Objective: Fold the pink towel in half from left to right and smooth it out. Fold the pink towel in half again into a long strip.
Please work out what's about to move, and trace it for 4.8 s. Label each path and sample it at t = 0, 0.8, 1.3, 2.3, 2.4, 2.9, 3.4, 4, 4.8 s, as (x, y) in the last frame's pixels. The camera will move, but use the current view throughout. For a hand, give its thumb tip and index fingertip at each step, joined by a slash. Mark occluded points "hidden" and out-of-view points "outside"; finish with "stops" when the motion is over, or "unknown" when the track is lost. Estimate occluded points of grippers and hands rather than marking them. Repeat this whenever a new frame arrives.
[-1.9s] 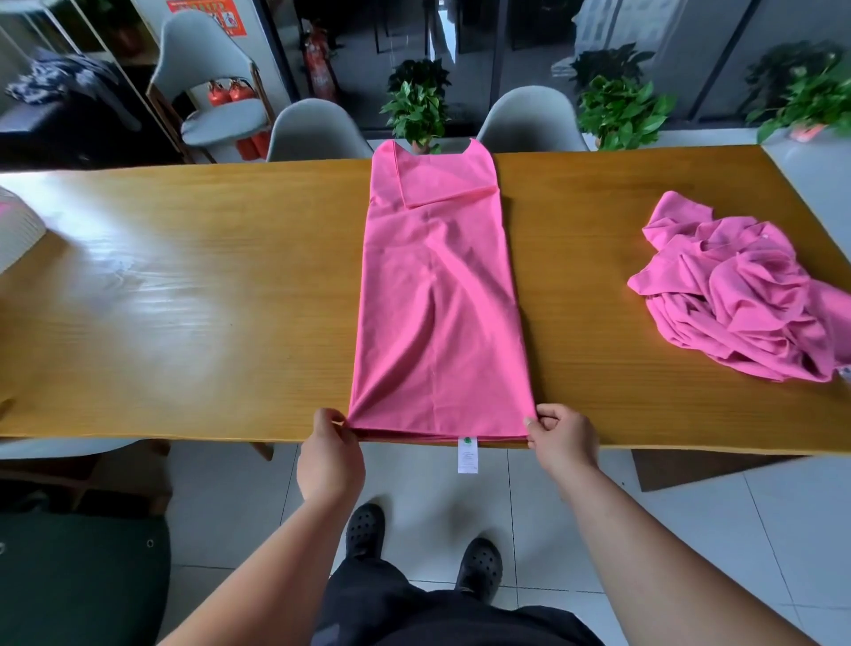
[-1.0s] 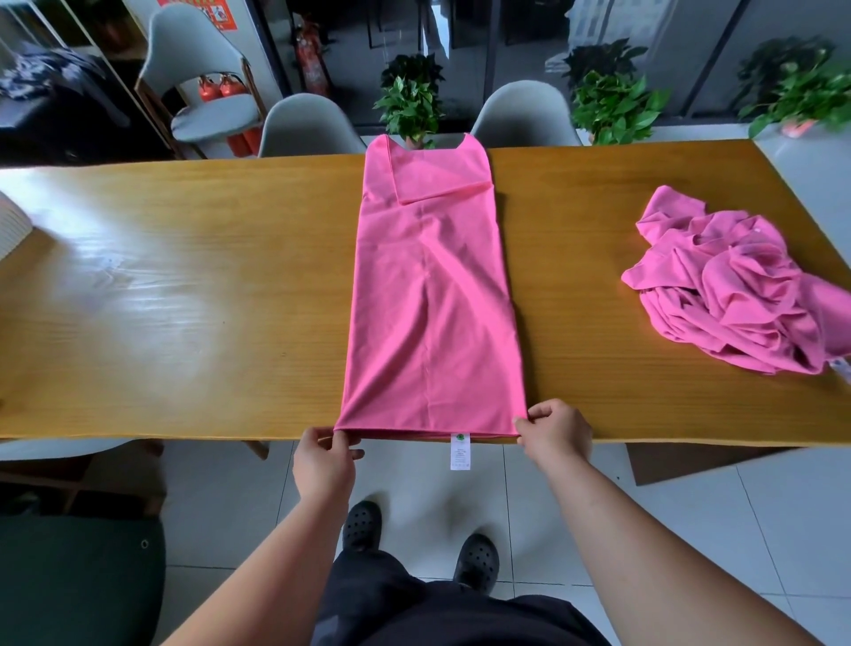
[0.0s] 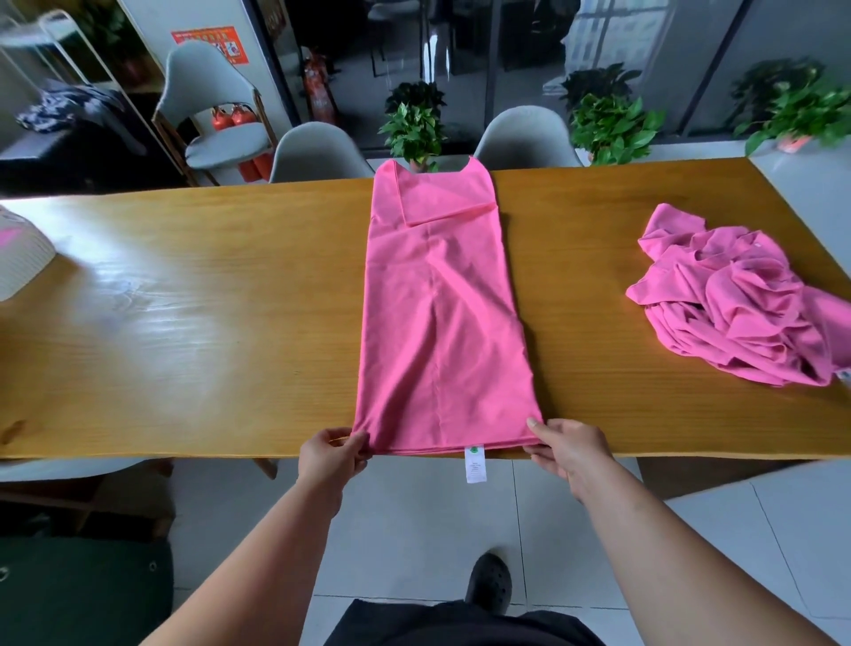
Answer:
pink towel: (441, 312) (441, 316) (443, 317) (440, 321) (440, 321) (440, 321) (437, 305) (439, 283) (442, 263)
left hand: (364, 431)/(355, 435) (354, 433)/(356, 447) (353, 442)/(355, 448) (372, 421)/(374, 398) (381, 410)/(383, 387) (399, 350)/(401, 329) (414, 308)/(407, 279) (434, 229)/(422, 213) (440, 187)/(423, 172)
right hand: (525, 421)/(534, 426) (528, 448)/(540, 440) (534, 437)/(541, 444) (510, 409)/(519, 407) (505, 402)/(509, 394) (483, 337)/(486, 335) (452, 301)/(465, 284) (450, 233)/(463, 244) (457, 186)/(478, 169)

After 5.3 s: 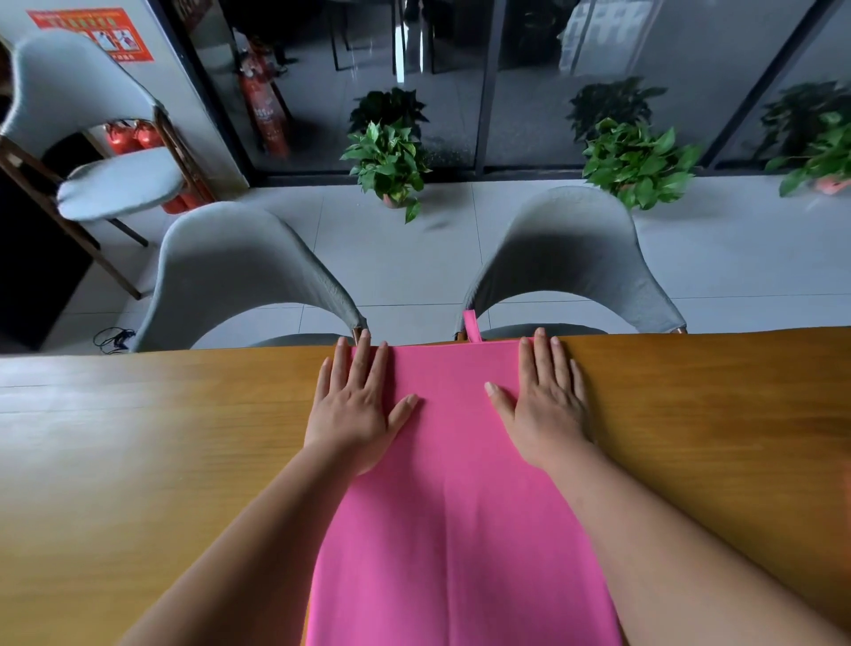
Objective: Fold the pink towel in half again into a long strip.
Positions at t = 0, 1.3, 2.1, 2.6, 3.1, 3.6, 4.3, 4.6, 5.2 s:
pink towel: (459, 526) (457, 609) outside outside outside outside outside outside outside
left hand: (415, 392)/(378, 342) (414, 563)/(368, 490) outside outside outside outside outside outside/(356, 565) (315, 625)/(336, 520)
right hand: (494, 380)/(532, 338) (494, 561)/(535, 489) outside outside outside outside outside outside outside

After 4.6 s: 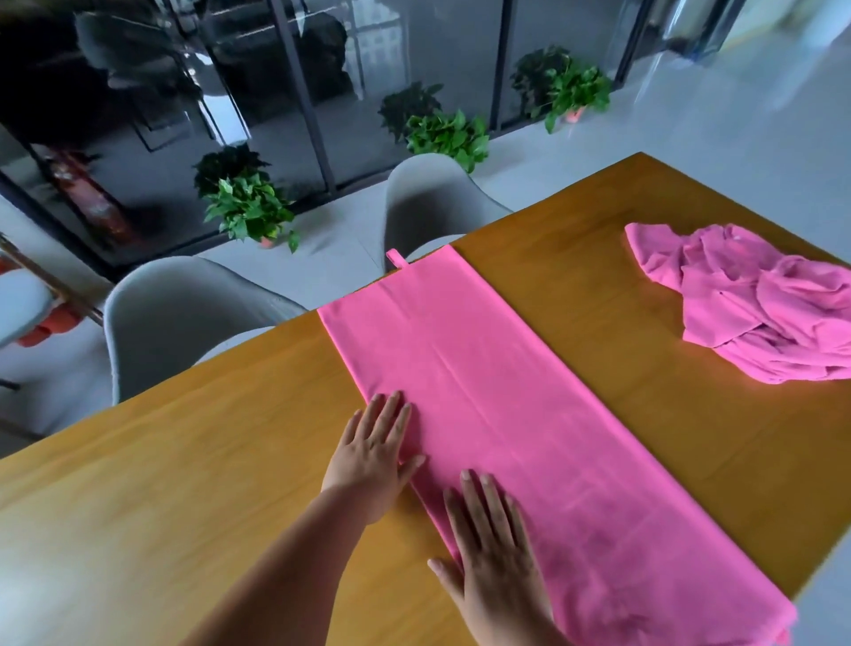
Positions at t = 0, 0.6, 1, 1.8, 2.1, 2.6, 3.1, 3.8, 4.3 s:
pink towel: (508, 433) (496, 430) (494, 438) (471, 463) (470, 480) (476, 459) (484, 468) (496, 461) (500, 453)
left hand: (422, 449)/(403, 397) (398, 437)/(377, 385) (382, 436)/(357, 396) (336, 442)/(322, 413) (328, 439)/(311, 412) (409, 350)/(385, 328) (479, 363)/(445, 339) (521, 539)/(488, 502) outside/(549, 636)
right hand: (434, 560)/(459, 496) (410, 535)/(431, 473) (437, 561)/(433, 515) (380, 637)/(389, 573) (412, 602)/(386, 567) (528, 493)/(511, 466) (570, 453)/(552, 437) (620, 530)/(608, 492) (673, 622)/(684, 623)

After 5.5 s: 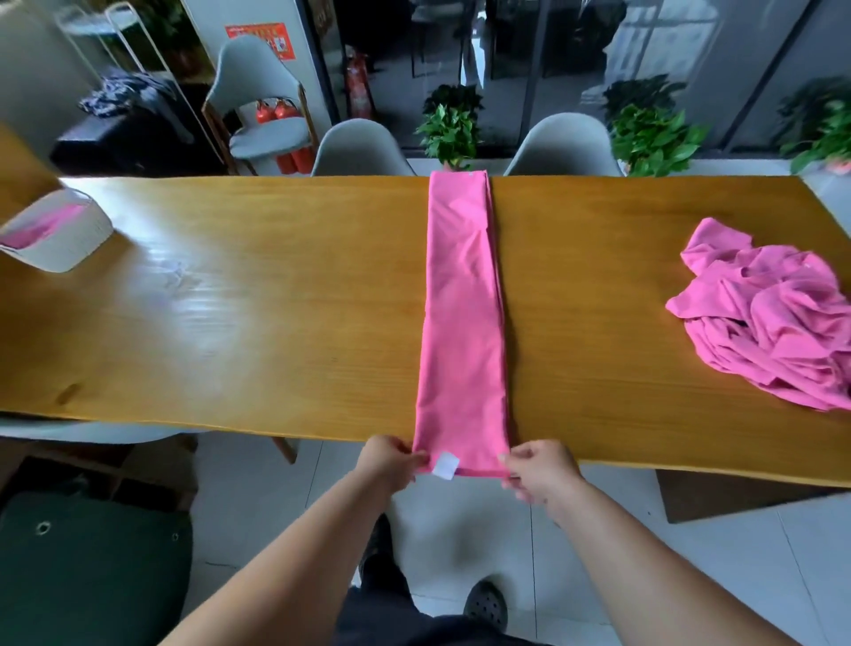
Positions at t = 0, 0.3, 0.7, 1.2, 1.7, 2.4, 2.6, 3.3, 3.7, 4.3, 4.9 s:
pink towel: (463, 320) (463, 326) (462, 332) (467, 328) (467, 328) (477, 301) (473, 300) (472, 292) (470, 296) (472, 283) (471, 295)
left hand: (427, 454)/(421, 460) (428, 467)/(421, 469) (429, 488)/(415, 487) (428, 415)/(412, 396) (422, 306)/(417, 285) (451, 224)/(449, 204) (455, 220)/(452, 200) (471, 198)/(461, 183) (448, 177)/(440, 183) (447, 162)/(445, 163) (463, 192)/(461, 176)
right hand: (497, 452)/(504, 454) (494, 460)/(504, 456) (503, 480)/(510, 478) (503, 410)/(509, 409) (464, 305)/(471, 299) (477, 219)/(485, 213) (478, 208)/(489, 199) (490, 191)/(488, 181) (490, 176)/(502, 176) (497, 166)/(501, 170) (476, 186)/(485, 170)

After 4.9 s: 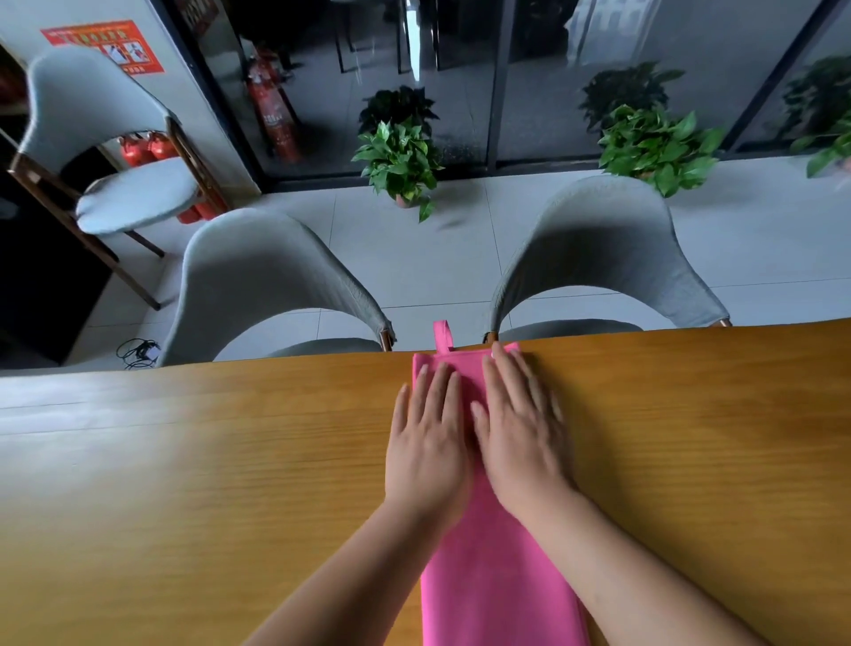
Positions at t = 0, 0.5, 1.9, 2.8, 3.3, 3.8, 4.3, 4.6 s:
pink towel: (485, 539) (490, 543) (500, 595) outside (511, 637) outside outside outside
left hand: (461, 416)/(449, 370) (457, 431)/(429, 373) outside/(469, 633) outside outside outside outside outside
right hand: (486, 399)/(497, 356) (496, 423)/(512, 366) outside/(571, 629) outside outside outside outside outside

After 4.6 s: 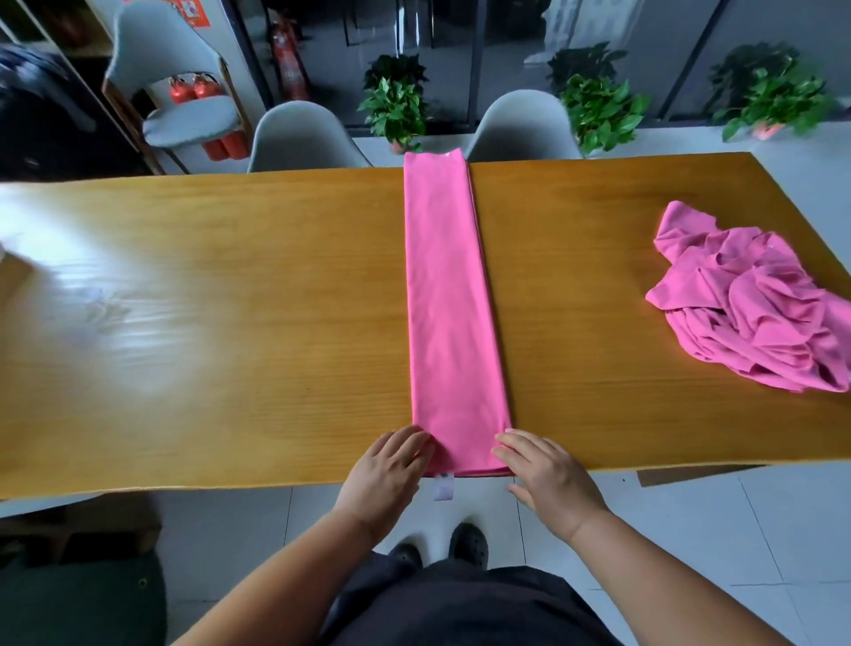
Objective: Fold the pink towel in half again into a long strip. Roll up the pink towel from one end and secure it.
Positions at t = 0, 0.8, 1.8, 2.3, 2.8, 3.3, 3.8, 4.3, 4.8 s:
left hand: (412, 493)/(428, 450) (426, 459)/(429, 454) (428, 464)/(439, 452) (436, 457)/(437, 450) (430, 426)/(423, 424) (427, 447)/(436, 441) (434, 432)/(428, 425) (440, 430)/(429, 424) (438, 450)/(440, 432)
right hand: (519, 508)/(500, 462) (516, 450)/(512, 443) (530, 451)/(512, 440) (517, 457)/(511, 438) (514, 425)/(514, 424) (522, 436)/(509, 427) (515, 424)/(512, 416) (513, 424)/(521, 413) (517, 447)/(510, 420)

